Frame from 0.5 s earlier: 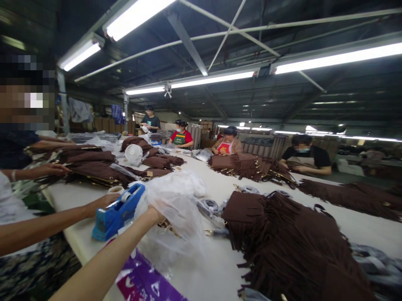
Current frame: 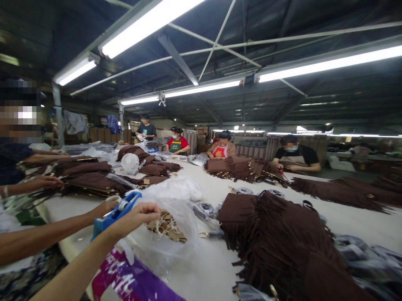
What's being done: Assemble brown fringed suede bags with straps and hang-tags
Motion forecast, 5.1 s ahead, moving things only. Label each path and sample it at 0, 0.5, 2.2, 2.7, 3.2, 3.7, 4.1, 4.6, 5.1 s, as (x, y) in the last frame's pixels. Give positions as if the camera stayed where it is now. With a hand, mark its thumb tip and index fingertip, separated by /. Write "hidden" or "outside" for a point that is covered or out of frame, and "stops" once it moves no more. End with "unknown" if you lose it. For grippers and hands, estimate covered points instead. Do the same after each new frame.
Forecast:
brown fringed suede bag: (327, 280) (327, 280) (327, 280) outside outside outside outside outside outside
kraft hang-tag with white string: (153, 222) outside hidden hidden hidden hidden hidden hidden hidden
left hand: (161, 216)/(159, 221) outside outside outside outside outside outside outside outside

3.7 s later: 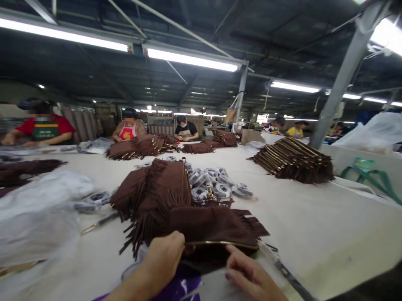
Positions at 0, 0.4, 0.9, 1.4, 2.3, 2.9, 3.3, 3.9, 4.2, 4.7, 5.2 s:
brown fringed suede bag: (212, 230) (205, 220) (203, 225) (201, 227) (198, 236) (198, 236) (204, 236) (220, 245) (216, 245) (214, 243) (213, 242)
kraft hang-tag with white string: (248, 299) (248, 290) (253, 298) (245, 291) hidden hidden hidden hidden hidden hidden hidden
long plastic-wrapped strap: (292, 278) (292, 278) (292, 278) (292, 278) (292, 278) (292, 298) (271, 294) outside outside outside outside
left hand: (176, 245)/(180, 253) (174, 221)/(176, 228) (171, 227)/(170, 238) (172, 232)/(170, 243) (138, 260)/(142, 264) unknown
right hand: (228, 270)/(234, 279) (229, 236)/(233, 246) (214, 250)/(217, 258) (217, 236)/(222, 243) unknown

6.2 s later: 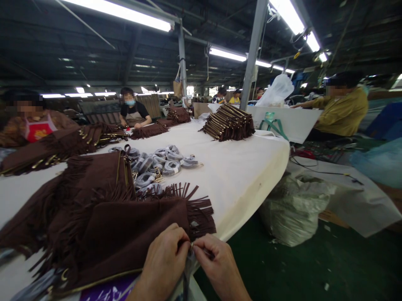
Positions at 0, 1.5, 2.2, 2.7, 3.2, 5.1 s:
brown fringed suede bag: (129, 238) (117, 242) (123, 241) (122, 240) (122, 233) (146, 239)
long plastic-wrapped strap: (187, 276) (187, 285) (187, 285) (187, 285) (187, 285) hidden
left hand: (182, 242)/(187, 250) (180, 218)/(183, 224) (192, 234)/(195, 245) (188, 234)/(189, 235) (177, 226)/(177, 229) (142, 288)/(152, 240)
right hand: (196, 247)/(192, 257) (186, 234)/(185, 241) (192, 228)/(195, 230) (198, 254)/(201, 244) (203, 236)/(198, 230) unknown

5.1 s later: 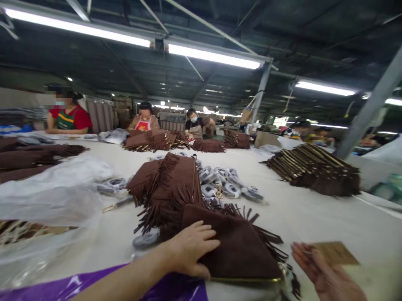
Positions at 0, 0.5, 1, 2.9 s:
brown fringed suede bag: (232, 245) (204, 224) hidden (221, 242)
left hand: (219, 285)/(228, 248) (141, 250)/(150, 246) outside/(27, 269) (195, 283)/(199, 274)

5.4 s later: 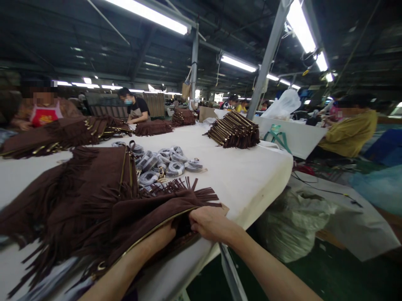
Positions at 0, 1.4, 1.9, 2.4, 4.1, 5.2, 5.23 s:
brown fringed suede bag: (154, 224) (152, 224) (150, 223) (149, 222) (158, 223) (135, 230) (135, 230)
coiled plastic-wrapped strap with gold clasp: hidden hidden hidden hidden (129, 217) (162, 209) (162, 209)
right hand: (195, 226)/(195, 228) (195, 221)/(189, 224) (193, 222)/(189, 222) (192, 222)/(185, 218) (184, 235)/(187, 236) (178, 219)/(180, 222) (178, 219)/(180, 222)

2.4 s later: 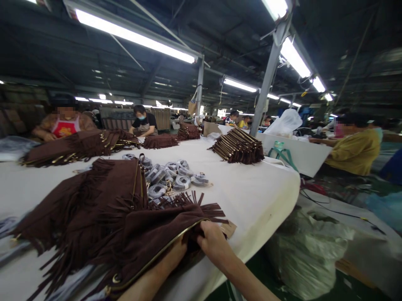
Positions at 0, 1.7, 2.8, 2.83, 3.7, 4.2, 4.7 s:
brown fringed suede bag: (160, 234) (170, 234) (149, 240) (149, 240) (147, 243) (153, 248) (150, 242)
coiled plastic-wrapped strap with gold clasp: hidden (146, 226) (173, 221) (173, 221) (177, 230) (178, 226) (174, 225)
left hand: (187, 229)/(189, 226) (155, 192)/(153, 200) (174, 223)/(181, 219) (174, 223)/(181, 219) (178, 216)/(184, 222) (185, 206)/(185, 212) (196, 218)/(192, 217)
right hand: (201, 237)/(193, 232) (195, 248)/(197, 250) (188, 233)/(189, 236) (188, 233)/(189, 236) (186, 228)/(186, 232) (190, 233)/(193, 233) (194, 241)/(186, 240)

